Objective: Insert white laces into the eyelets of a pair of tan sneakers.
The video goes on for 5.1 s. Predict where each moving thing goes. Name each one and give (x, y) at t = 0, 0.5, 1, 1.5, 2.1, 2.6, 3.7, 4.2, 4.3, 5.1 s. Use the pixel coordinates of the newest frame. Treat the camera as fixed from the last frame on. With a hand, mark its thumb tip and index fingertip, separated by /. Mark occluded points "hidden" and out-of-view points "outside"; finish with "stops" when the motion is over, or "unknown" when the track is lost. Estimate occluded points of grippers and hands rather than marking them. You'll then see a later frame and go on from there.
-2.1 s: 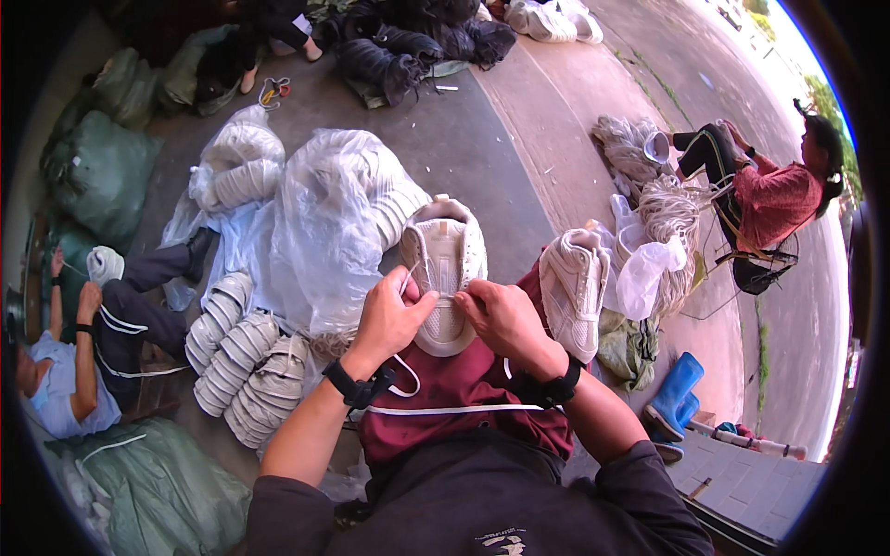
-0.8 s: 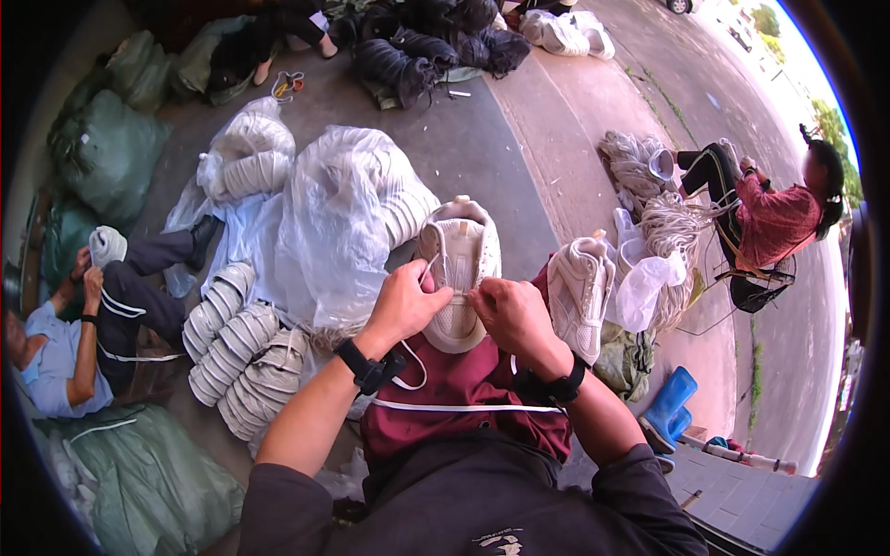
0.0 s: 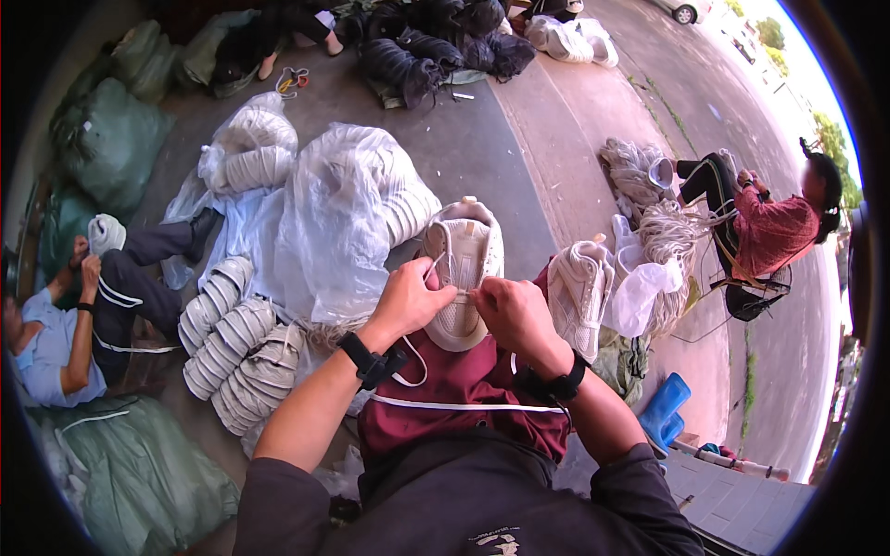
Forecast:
tan sneaker: (462, 271) (462, 271) (458, 272) (461, 272) (457, 271) (463, 261) (493, 262) (499, 255) (500, 255) (507, 255)
white shoelace: (459, 406) (461, 407) (457, 409) (456, 410) (455, 408) (462, 394) (508, 390) (516, 379) (517, 382) (524, 381)
left hand: (455, 286)/(430, 287) (456, 286)/(430, 287) (452, 291)/(427, 288) (458, 301)/(433, 289) (458, 302)/(434, 290) (450, 298)/(461, 269) (488, 276)/(489, 273) (486, 278)/(496, 266) (484, 279)/(499, 265) (492, 276)/(500, 269)
right hand: (480, 291)/(494, 299) (477, 288)/(491, 299) (480, 293)/(488, 307) (475, 293)/(489, 303) (476, 289)/(494, 293) (476, 282)/(511, 222) (503, 270)/(536, 216) (514, 266)/(538, 216) stops

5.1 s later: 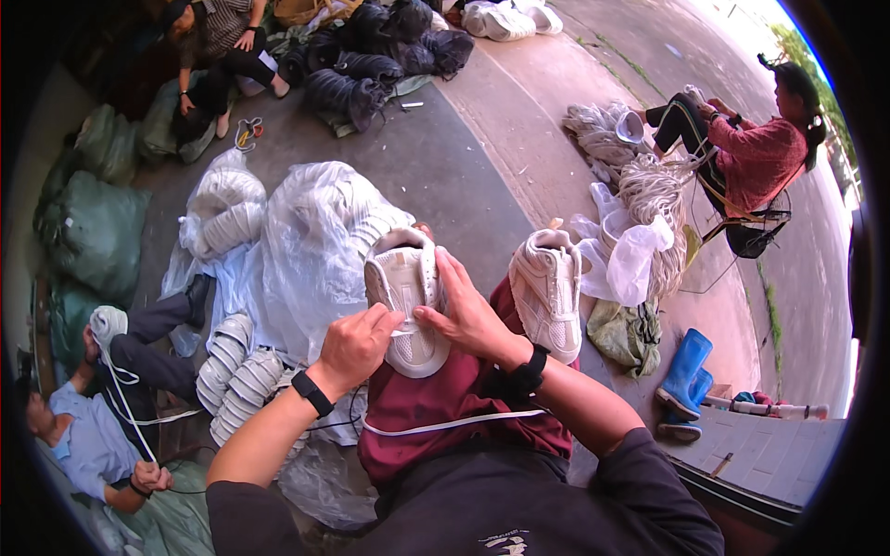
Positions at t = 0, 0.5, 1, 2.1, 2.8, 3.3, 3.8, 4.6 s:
tan sneaker: (407, 300) (410, 300) (410, 299) (425, 297) (430, 304) (425, 310) (424, 322) (425, 329)
white shoelace: (445, 424) (445, 423) (438, 424) (373, 320) (370, 332) (354, 328) (344, 329) (337, 331)
left hand: (395, 325)/(400, 318) (395, 322)/(384, 324) (399, 317)/(389, 319) (153, 313)/(151, 314) (71, 357)/(70, 356) (73, 345)/(76, 343) (73, 340)/(75, 340) (71, 361)/(73, 357)
right hand: (424, 308)/(445, 245) (432, 307)/(453, 255) (437, 326)/(453, 327) (449, 320)/(459, 321) (447, 332)/(472, 340) (455, 310)/(460, 304) (425, 332)/(412, 325) (403, 330)/(402, 327)

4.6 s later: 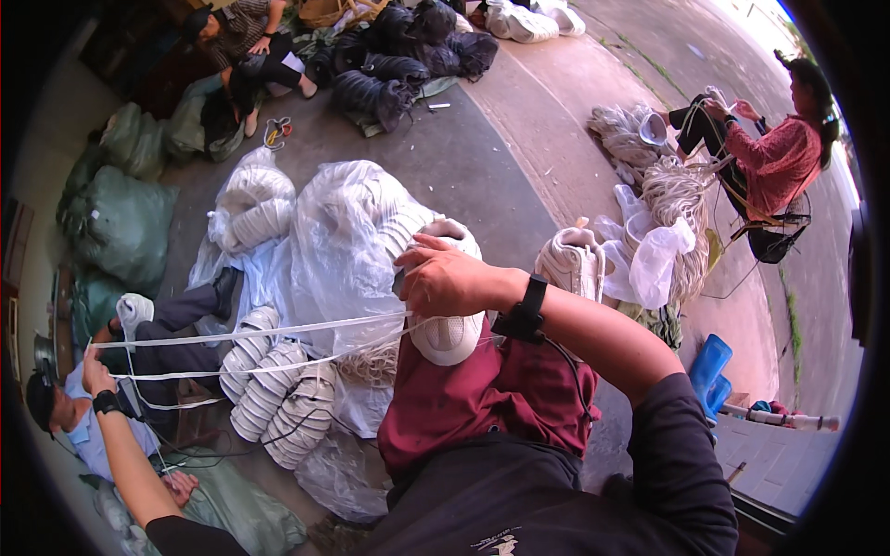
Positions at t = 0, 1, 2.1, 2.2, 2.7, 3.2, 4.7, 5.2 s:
tan sneaker: (446, 309) (442, 306) (450, 314) (449, 312) (452, 312) (451, 314) (436, 285) (439, 290)
white shoelace: (362, 320) (353, 309) (242, 365) (242, 363) (245, 362) (240, 368) (318, 338) (365, 330)
left hand: (95, 338)/(97, 335) (77, 338)/(81, 336) (62, 371)/(62, 362) (62, 371)/(63, 362) (66, 373)/(65, 364) (66, 376)/(65, 365) (86, 353)/(89, 347) (93, 357)/(96, 352)
right hand: (425, 309)/(425, 306) (401, 307)/(401, 306) (365, 380)/(359, 378) (362, 375)/(357, 374) (358, 376)/(353, 373) (357, 384)/(351, 380) (388, 351)/(387, 334) (436, 439)/(435, 411)

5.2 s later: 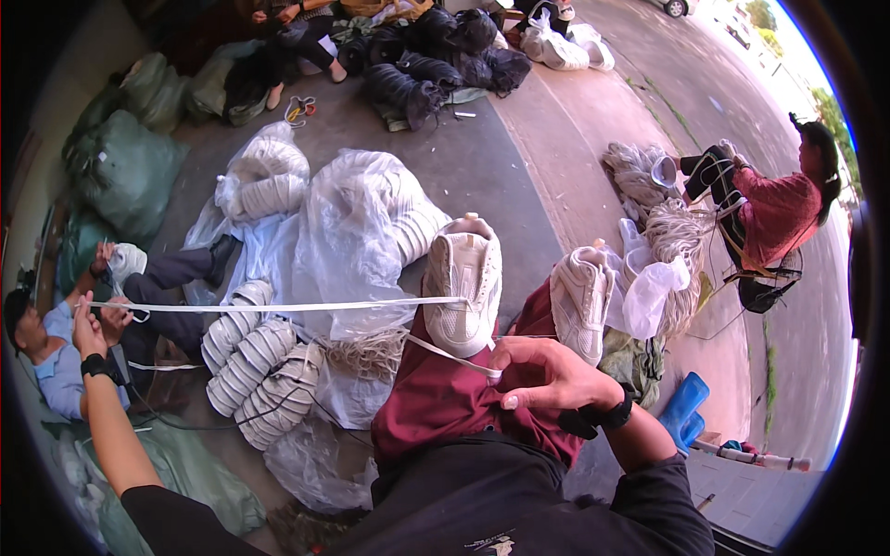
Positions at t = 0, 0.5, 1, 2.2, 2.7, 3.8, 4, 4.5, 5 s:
white shoelace: (410, 302) (468, 298) (514, 305) (635, 274) (629, 281) (641, 324) (670, 383) hidden hidden
left hand: (83, 293)/(87, 289) (87, 299)/(91, 295) (82, 301)/(85, 297) (432, 120)/(432, 114) (618, 227)/(617, 220) (43, 162)/(50, 158) unknown
right hand: (507, 398)/(501, 374) (684, 354)/(655, 374) (757, 305)/(755, 290) (782, 285)/(779, 281) (784, 258)/(777, 252) (838, 199)/(828, 187) unknown

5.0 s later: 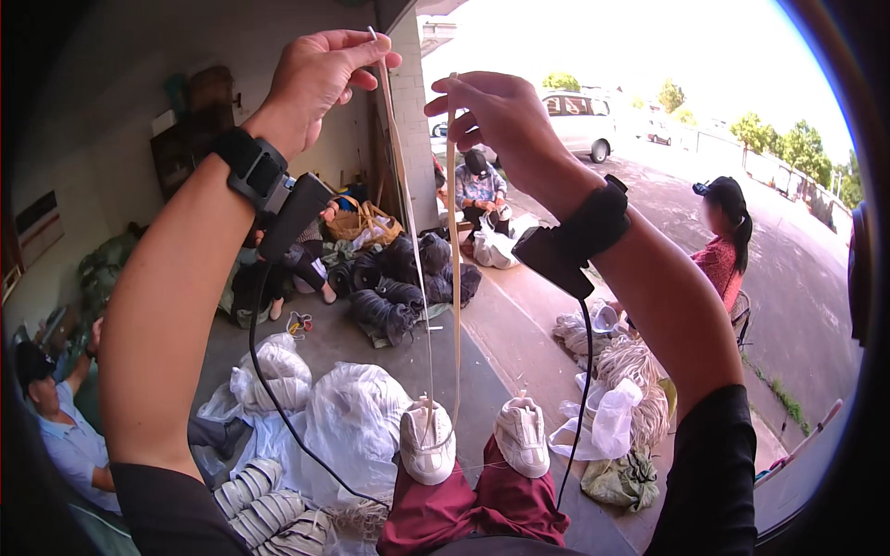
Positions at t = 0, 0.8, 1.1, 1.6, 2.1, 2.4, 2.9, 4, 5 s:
white shoelace: (431, 431) (412, 347) (398, 368) (414, 430) (424, 423) (425, 419) (413, 402) (417, 415) (453, 281)
left hand: (394, 40)/(390, 40) (386, 15)/(388, 19) (368, 38)/(370, 41) (161, 216)/(160, 216) (163, 240)/(163, 239) (146, 251)/(146, 250) (121, 295)/(123, 295) (186, 186)/(190, 179) outside
right hand: (451, 76)/(439, 87) (394, 44)/(388, 72) (398, 76)/(385, 91) (590, 182)/(579, 173) (591, 224)/(584, 215) (644, 207)/(637, 188) (692, 245)/(688, 238) (544, 163)/(537, 164) (433, 34)/(421, 63)

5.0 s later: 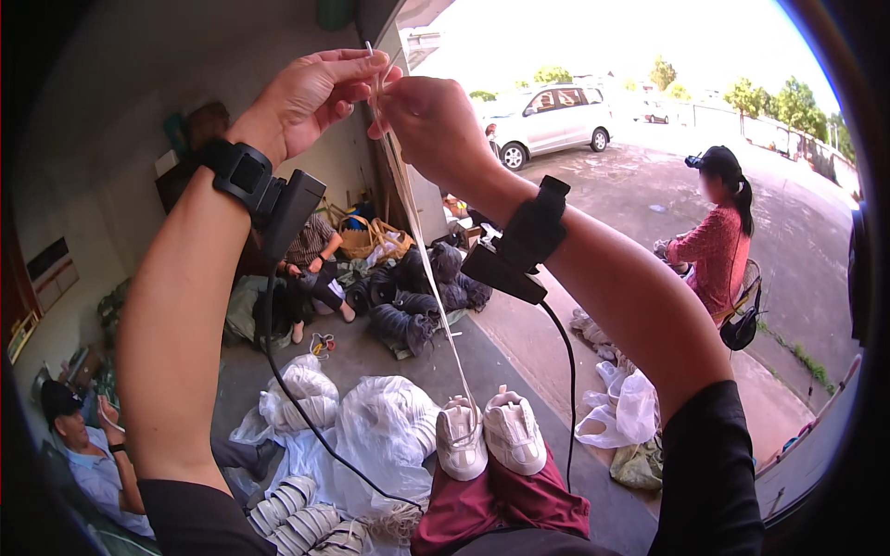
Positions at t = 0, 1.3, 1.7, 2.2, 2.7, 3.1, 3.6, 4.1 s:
white shoelace: (432, 285) (428, 285) (416, 279) (410, 278) (414, 285) (422, 324) (443, 398) (440, 421)
left hand: (385, 53)/(388, 55) (376, 53)/(386, 53) (356, 30)/(367, 30) (354, 19)/(361, 19) (355, 16)/(362, 15) (350, 25)/(357, 29) (296, 100)/(301, 105) (187, 223)/(191, 218)
right hand: (389, 94)/(385, 117) (389, 64)/(379, 98) (393, 53)/(381, 78) (403, 34)/(389, 55) (402, 49)/(392, 64) (411, 70)/(403, 84) (484, 114)/(475, 115) (579, 152)/(572, 149)

